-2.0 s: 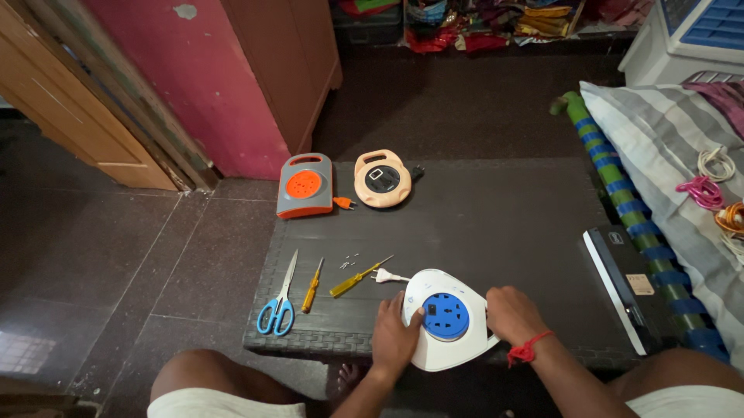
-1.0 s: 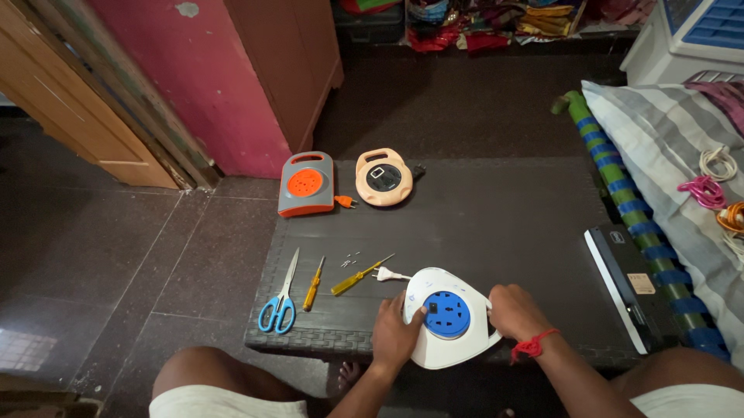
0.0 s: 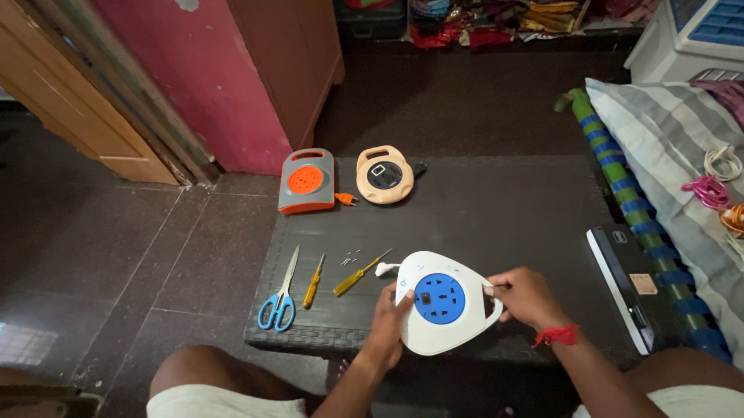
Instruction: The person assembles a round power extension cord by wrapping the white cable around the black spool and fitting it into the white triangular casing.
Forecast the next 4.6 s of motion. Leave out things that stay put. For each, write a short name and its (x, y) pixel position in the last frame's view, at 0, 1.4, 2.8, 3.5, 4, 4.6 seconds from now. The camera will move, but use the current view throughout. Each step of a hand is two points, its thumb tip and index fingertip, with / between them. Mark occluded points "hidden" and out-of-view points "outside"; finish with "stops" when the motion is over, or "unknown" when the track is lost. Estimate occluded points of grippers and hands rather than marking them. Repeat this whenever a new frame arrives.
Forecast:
left hand: (411, 293)/(408, 283) (406, 286)/(407, 276) (409, 288)/(404, 274) (409, 285)/(404, 270) (406, 285)/(407, 272) (396, 281)/(404, 275)
right hand: (487, 289)/(485, 282) (490, 284)/(481, 287) (457, 284)/(462, 279) (460, 287)/(462, 275) (462, 289)/(461, 277) (483, 276)/(466, 275)

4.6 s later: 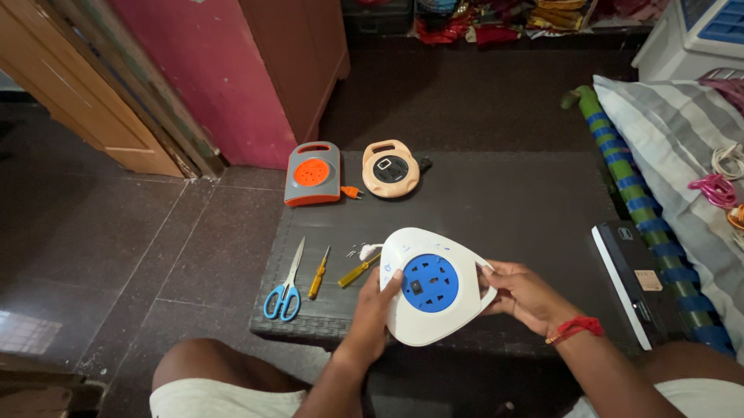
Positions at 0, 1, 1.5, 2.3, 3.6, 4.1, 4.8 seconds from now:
white triangular extension cord reel with blue sockets: (434, 286) (440, 296) (440, 296) (444, 303) (440, 282) (438, 265) (455, 278)
left hand: (398, 272)/(405, 266) (407, 281)/(412, 273) (418, 292)/(410, 274) (409, 283)/(414, 284) (403, 287)/(407, 277) (416, 293)/(410, 259) (442, 356)/(444, 294)
right hand: (485, 268)/(467, 268) (466, 277)/(461, 270) (463, 277)/(457, 272) (466, 284)/(461, 283) (460, 283)/(453, 288) (481, 259)/(464, 277) (481, 280)/(484, 282)

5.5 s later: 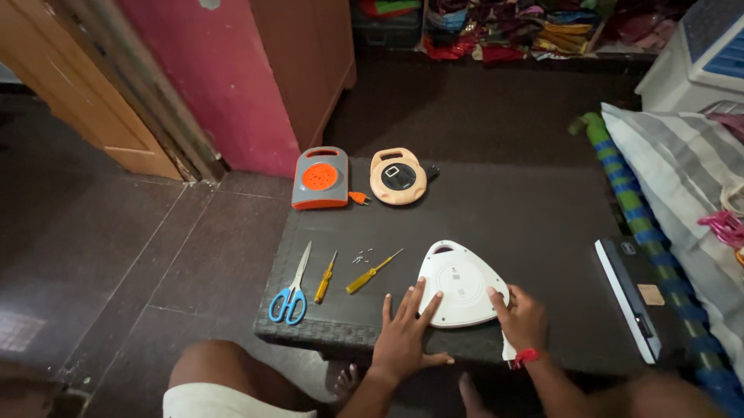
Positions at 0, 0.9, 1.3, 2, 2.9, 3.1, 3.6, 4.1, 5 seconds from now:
yellow tester screwdriver: (373, 272) (373, 272) (373, 272) (400, 259) (421, 198) (436, 197) (460, 197) (469, 199) (443, 216)
left hand: (451, 368)/(439, 293) (442, 344)/(436, 291) (440, 275)/(446, 265) (385, 248)/(385, 244) (359, 253)/(365, 252) (362, 252)/(367, 254) (368, 253)/(371, 256) (366, 252)/(370, 253) (412, 244)/(412, 241)
right hand: (490, 291)/(499, 289) (492, 274)/(504, 298) (474, 255)/(478, 240) (399, 282)/(392, 279) (462, 208)/(464, 202) (467, 208)/(468, 202) (471, 208)/(470, 203) (476, 207)/(472, 205) (421, 234)/(420, 236)

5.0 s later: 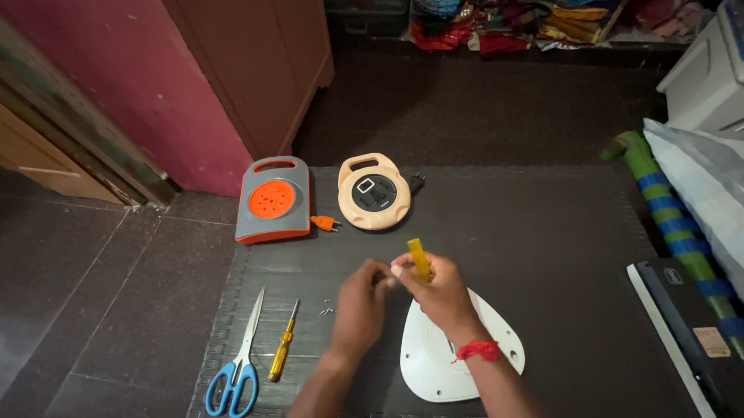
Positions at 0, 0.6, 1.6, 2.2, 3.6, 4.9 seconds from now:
white triangular extension cord reel with blue sockets: (453, 346) (453, 346) (453, 341) (445, 355) (447, 367) (447, 369)
yellow tester screwdriver: (420, 262) (427, 264) (482, 265) (430, 273) (420, 283) (426, 278)
small metal screw: (388, 273) (396, 276) (460, 280) (414, 286) (409, 300) hidden
left hand: (386, 280)/(386, 276) (392, 276)/(390, 271) (434, 324)/(411, 298) (407, 298)/(417, 292) (404, 304)/(413, 303) (406, 305)/(412, 306)
right hand: (396, 268)/(396, 268) (402, 273)/(403, 284) (464, 276)/(467, 279) (418, 280)/(423, 281) (411, 292)/(416, 295) (412, 282)/(427, 292)

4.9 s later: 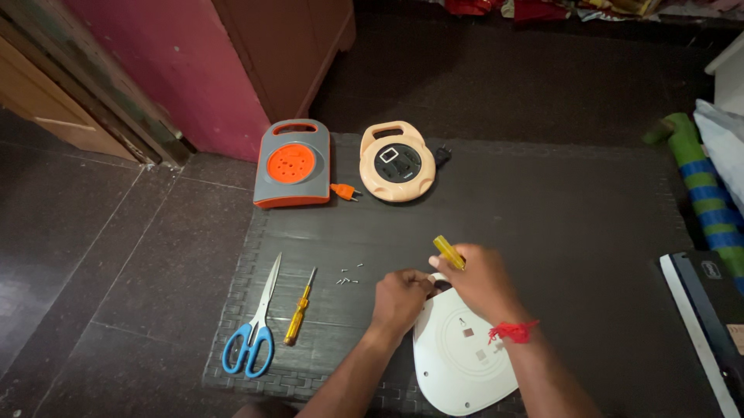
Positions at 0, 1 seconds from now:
yellow tester screwdriver: (451, 254) (483, 223)
right hand: (435, 258)/(450, 269) (470, 220)/(492, 185)

